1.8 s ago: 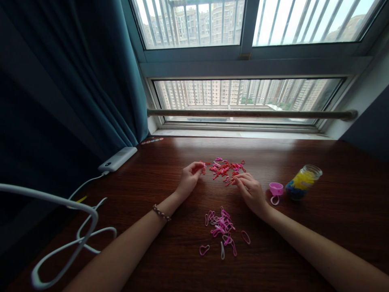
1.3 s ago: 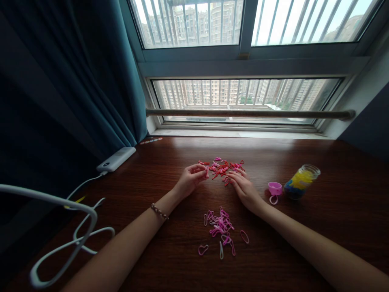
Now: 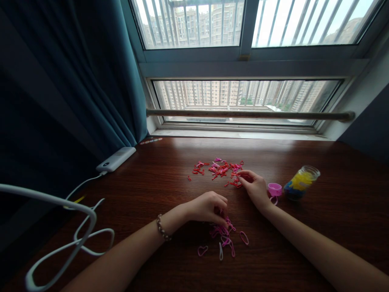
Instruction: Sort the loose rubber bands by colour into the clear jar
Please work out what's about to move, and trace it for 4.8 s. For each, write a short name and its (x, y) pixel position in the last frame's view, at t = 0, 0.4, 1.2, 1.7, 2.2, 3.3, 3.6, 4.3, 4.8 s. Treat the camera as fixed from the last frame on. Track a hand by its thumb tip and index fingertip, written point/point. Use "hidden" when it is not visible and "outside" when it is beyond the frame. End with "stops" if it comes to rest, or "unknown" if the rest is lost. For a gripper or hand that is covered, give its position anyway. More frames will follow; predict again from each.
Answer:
pink rubber band: (237, 174) (237, 173) (217, 216) hidden hidden hidden hidden hidden hidden
pink rubber band: hidden hidden hidden (213, 178) (230, 212) stops
pink rubber band: hidden hidden hidden hidden hidden (237, 172) (220, 204) (213, 216) hidden
left hand: (229, 229)/(224, 223) (227, 231)/(231, 220) (210, 181)/(217, 175) (212, 180)/(212, 180) (226, 211)/(230, 212) (199, 168)/(200, 165) (198, 170)/(201, 166) (198, 171)/(202, 166) (204, 175)/(204, 175)
right hand: (238, 176)/(237, 174) (239, 175)/(238, 170) (220, 216)/(216, 213) (234, 179)/(234, 169) (236, 177)/(234, 172) (243, 174)/(235, 174) (228, 205)/(222, 209) (221, 229)/(214, 228) (237, 185)/(230, 182)

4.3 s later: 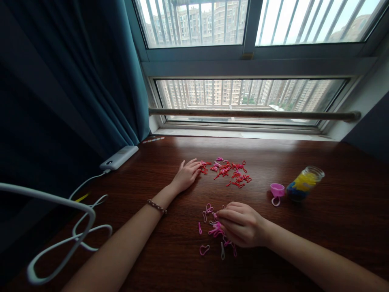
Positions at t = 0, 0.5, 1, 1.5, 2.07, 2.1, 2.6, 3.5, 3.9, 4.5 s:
pink rubber band: hidden (206, 171) (228, 209) hidden hidden hidden hidden hidden hidden hidden
pink rubber band: hidden hidden hidden hidden hidden hidden (236, 176) (223, 200) hidden hidden
pink rubber band: hidden hidden hidden hidden hidden hidden hidden (199, 170) (219, 200) (214, 200)
left hand: (200, 170)/(204, 165) (206, 174)/(206, 174) (228, 212)/(229, 215) (203, 174)/(205, 162) (202, 172)/(203, 163) (202, 172)/(203, 163) (200, 170)/(203, 164) (200, 170)/(203, 167) (223, 202)/(230, 200) (198, 173)/(207, 167)
right hand: (223, 229)/(216, 227) (239, 185)/(232, 182) (243, 177)/(237, 174) (243, 178)/(236, 175) (242, 179)/(236, 178) (241, 179)/(236, 178) (242, 180)/(236, 179) (228, 201)/(223, 204) (246, 178)/(241, 170) (244, 176)/(240, 172)

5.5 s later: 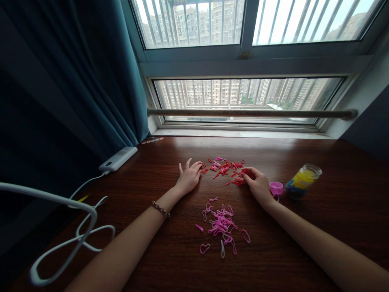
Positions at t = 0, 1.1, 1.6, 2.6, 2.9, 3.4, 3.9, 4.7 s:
left hand: (201, 171)/(204, 165) (193, 162)/(193, 159) (210, 178)/(211, 179) (213, 178)/(215, 166) (209, 176)/(212, 168) (210, 178)/(216, 174) (206, 173)/(205, 175) (199, 168)/(200, 168)
right hand: (242, 173)/(241, 171) (237, 179)/(239, 187) (232, 184)/(226, 180) (219, 221)/(214, 216) (220, 218)/(214, 213) (221, 217)/(216, 216) (221, 218)/(216, 216) (221, 215)/(217, 213)

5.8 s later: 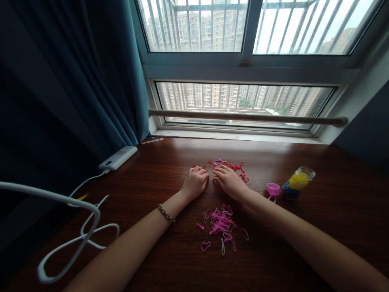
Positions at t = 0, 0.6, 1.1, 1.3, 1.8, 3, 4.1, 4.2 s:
pink rubber band: hidden (206, 173) (224, 200) hidden hidden hidden hidden hidden
pink rubber band: hidden (228, 176) (231, 176) (231, 176) (223, 198) hidden hidden hidden
pink rubber band: hidden hidden hidden hidden hidden hidden (221, 177) (224, 185)
left hand: (208, 178)/(210, 179) (207, 175)/(209, 173) (225, 195)/(227, 196) (229, 201)/(230, 201) (213, 178)/(214, 178) (211, 168)/(213, 168) (222, 178)/(221, 179) (226, 186)/(224, 187)
right hand: (216, 179)/(212, 175) (228, 176)/(228, 176) (232, 176)/(231, 178) (232, 177)/(231, 178) (224, 201)/(224, 197) (221, 159)/(220, 159) (232, 180)/(230, 185) (234, 177)/(232, 182)

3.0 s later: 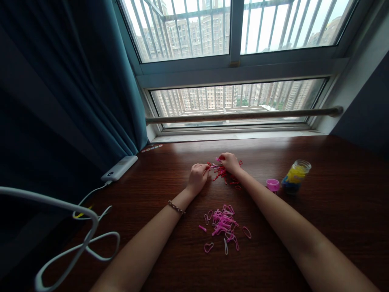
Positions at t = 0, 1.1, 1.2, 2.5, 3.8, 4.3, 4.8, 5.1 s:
pink rubber band: hidden (219, 177) (223, 185) hidden hidden hidden hidden hidden
pink rubber band: hidden hidden hidden hidden (227, 189) (231, 220) hidden hidden
left hand: (209, 169)/(211, 169) (220, 179)/(219, 179) (224, 186)/(223, 187) (210, 173)/(215, 167) (226, 191)/(226, 190) (229, 226)/(230, 225) (222, 178)/(219, 182) (211, 175)/(217, 168)
right hand: (219, 159)/(218, 160) (229, 180)/(228, 185) (232, 177)/(230, 181) (232, 160)/(229, 165) unknown

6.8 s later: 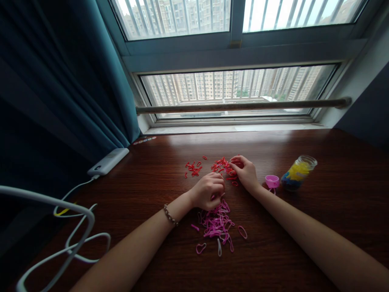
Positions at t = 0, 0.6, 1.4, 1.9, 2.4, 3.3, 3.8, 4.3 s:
pink rubber band: hidden (223, 175) (220, 175) (220, 178) (226, 199) hidden hidden hidden
pink rubber band: hidden hidden hidden hidden (232, 165) (212, 198) hidden hidden
left hand: (222, 197)/(222, 200) (220, 188)/(218, 192) (218, 177)/(220, 178) (221, 180)/(223, 181) (228, 199)/(228, 204) (218, 176)/(220, 168) (208, 168)/(208, 166) (204, 165)/(207, 165)
right hand: (230, 163)/(230, 162) (231, 162)/(229, 163) (234, 168)/(229, 167) (230, 169)/(229, 168) (232, 166)/(231, 167) (215, 199)/(212, 201) (236, 161)/(231, 160) (234, 164)/(228, 160)

